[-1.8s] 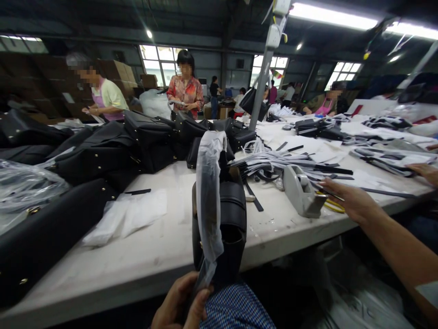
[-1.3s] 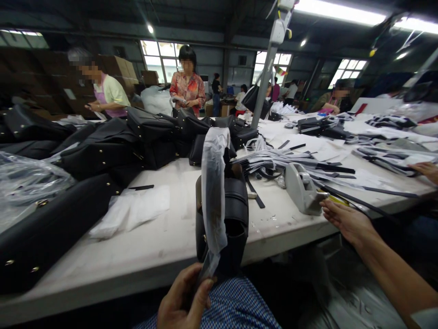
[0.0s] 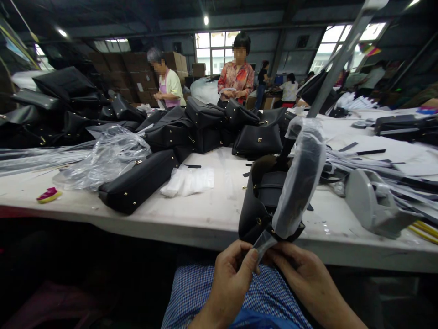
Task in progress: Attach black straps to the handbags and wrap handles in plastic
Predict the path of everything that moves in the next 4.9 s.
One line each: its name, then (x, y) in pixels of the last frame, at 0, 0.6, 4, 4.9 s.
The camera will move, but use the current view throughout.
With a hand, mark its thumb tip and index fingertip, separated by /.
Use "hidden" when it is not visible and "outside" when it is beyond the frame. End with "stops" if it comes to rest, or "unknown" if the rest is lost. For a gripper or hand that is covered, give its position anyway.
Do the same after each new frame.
black handbag with gold clasp: (258, 141) (258, 141) (282, 163) (279, 173)
left hand: (257, 249)/(259, 261) (261, 251)/(262, 270) (277, 169)/(270, 174) (264, 196)/(268, 192)
right hand: (266, 250)/(258, 251) (265, 248)/(255, 246) (315, 198)/(314, 193) (312, 164)/(310, 164)

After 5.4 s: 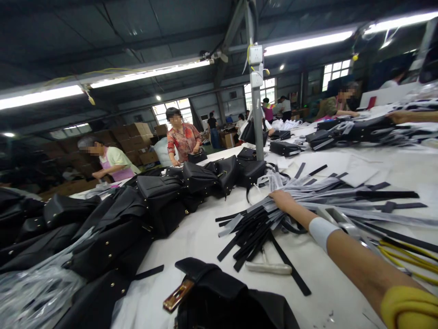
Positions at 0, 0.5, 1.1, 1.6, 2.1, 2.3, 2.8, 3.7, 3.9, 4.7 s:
black handbag with gold clasp: (238, 311) (238, 305) outside outside outside outside outside outside outside (233, 320)
black strap in plastic sleeve: hidden (258, 183) (218, 238) (220, 302) (260, 186) (275, 144) (262, 197) (238, 291) (275, 257) (270, 245)
right hand: (268, 200)/(268, 195) (266, 192)/(267, 187) (225, 243)/(234, 224) (235, 328)/(217, 274) unknown

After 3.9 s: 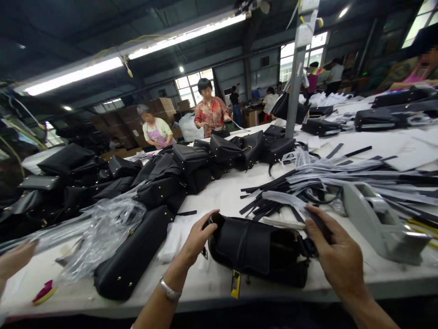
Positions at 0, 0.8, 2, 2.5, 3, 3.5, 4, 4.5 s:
black handbag with gold clasp: (256, 250) (254, 238) stops
black strap in plastic sleeve: (296, 204) (290, 199) (258, 196) (224, 233) (211, 235) (187, 244) (257, 256) (266, 287)
left hand: (216, 223)/(219, 210) (213, 214)/(217, 207) (211, 150)/(209, 147) (135, 188)/(136, 185) (114, 198)/(114, 195) (107, 185)/(117, 174) (254, 263)/(237, 296) (272, 285)/(272, 315)
right hand: (302, 221)/(302, 208) (302, 212)/(298, 203) (307, 243)/(298, 241) (286, 262)/(269, 255) (305, 277)/(279, 246) (266, 298)/(245, 267) (325, 220)/(297, 211) (307, 224)/(286, 221)

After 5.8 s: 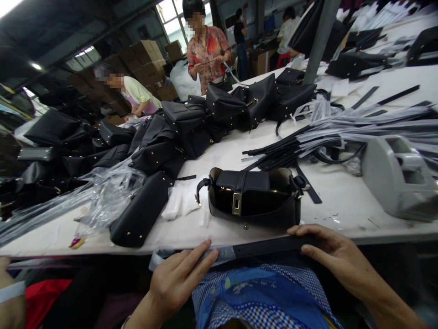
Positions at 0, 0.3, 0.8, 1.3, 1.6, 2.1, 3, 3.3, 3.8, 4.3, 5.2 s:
black handbag with gold clasp: (253, 198) (253, 198) (253, 198) (253, 198) (253, 198) (253, 198) (271, 206) (268, 206) (270, 207) (265, 209) (259, 210)
black strap in plastic sleeve: (226, 253) (225, 254) (222, 268) (257, 280) (273, 275) (300, 275) (241, 210) (252, 199) (244, 202) (239, 203) (240, 221)
left hand: (198, 267)/(215, 253) (200, 269)/(216, 256) (211, 275)/(218, 276) (260, 278)/(265, 270) (288, 284)/(285, 258) (330, 275)/(329, 234) (297, 186)/(291, 191) (315, 172)/(293, 186) (310, 179)/(290, 191) (299, 182)/(285, 187) (294, 189)/(282, 193)
right hand: (298, 245)/(295, 235) (297, 249)/(295, 240) (278, 239)/(275, 237) (275, 232)/(270, 235) (299, 228)/(290, 233) (332, 219)/(314, 224) (302, 187)/(293, 171) (294, 191)/(289, 179) (292, 191)/(289, 180) (289, 192)/(294, 182) (293, 194)/(296, 184)

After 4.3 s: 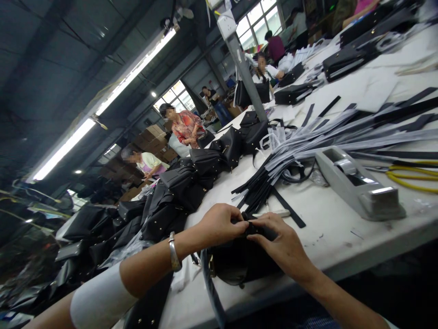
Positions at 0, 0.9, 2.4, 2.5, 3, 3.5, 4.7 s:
black handbag with gold clasp: (245, 254) (241, 256) (245, 254) (245, 254) (246, 255) (246, 254) (243, 267)
black strap in plastic sleeve: (205, 260) (209, 278) (213, 292) (213, 292) (212, 293) (241, 243) (232, 250)
left hand: (246, 225)/(242, 232) (250, 230)/(246, 235) (248, 237)/(253, 223) (250, 239)/(254, 227) (257, 244)/(251, 236) (253, 246)/(249, 235) (253, 252)/(246, 253)
right hand: (251, 233)/(249, 223) (254, 234)/(250, 226) (256, 231)/(255, 233) (255, 231)/(255, 235) (266, 229)/(271, 237) (310, 228)/(310, 231) (259, 255)/(262, 261)

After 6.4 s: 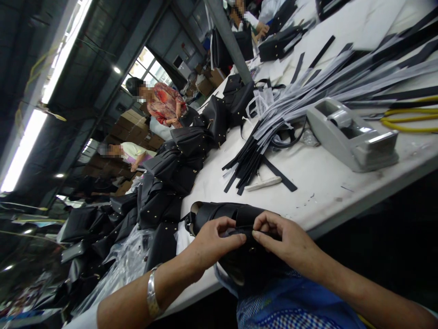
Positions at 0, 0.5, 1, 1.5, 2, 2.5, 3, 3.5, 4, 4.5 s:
black handbag with gold clasp: (238, 242) (239, 240) (238, 239) (239, 244) (238, 245) (235, 244) (230, 244) (228, 242) (230, 238) (229, 250)
black strap in plastic sleeve: (230, 234) (232, 234) (229, 236) (232, 236) (232, 238) (231, 237) (233, 242) (236, 248) (236, 239) (217, 258)
white T-handle screwdriver: (264, 184) (264, 184) (259, 181) (310, 225) (279, 256) (273, 256) (250, 275) (246, 283) (258, 253) (244, 196)
left hand: (248, 238)/(244, 232) (244, 239)/(243, 231) (242, 240)/(240, 233) (243, 239)/(243, 231) (243, 242)/(244, 232) (243, 243)/(244, 232) (248, 247)/(242, 235) (248, 250)/(244, 239) (248, 242)/(244, 230) (232, 238)/(237, 224)
right hand: (253, 233)/(255, 233) (253, 235)/(253, 235) (252, 188)/(253, 186) (287, 204)/(293, 213) (261, 241)/(270, 254) (261, 244)/(272, 258) (254, 258)/(262, 270) (255, 267)/(262, 277) (259, 245)/(269, 251) (251, 188)/(245, 184)

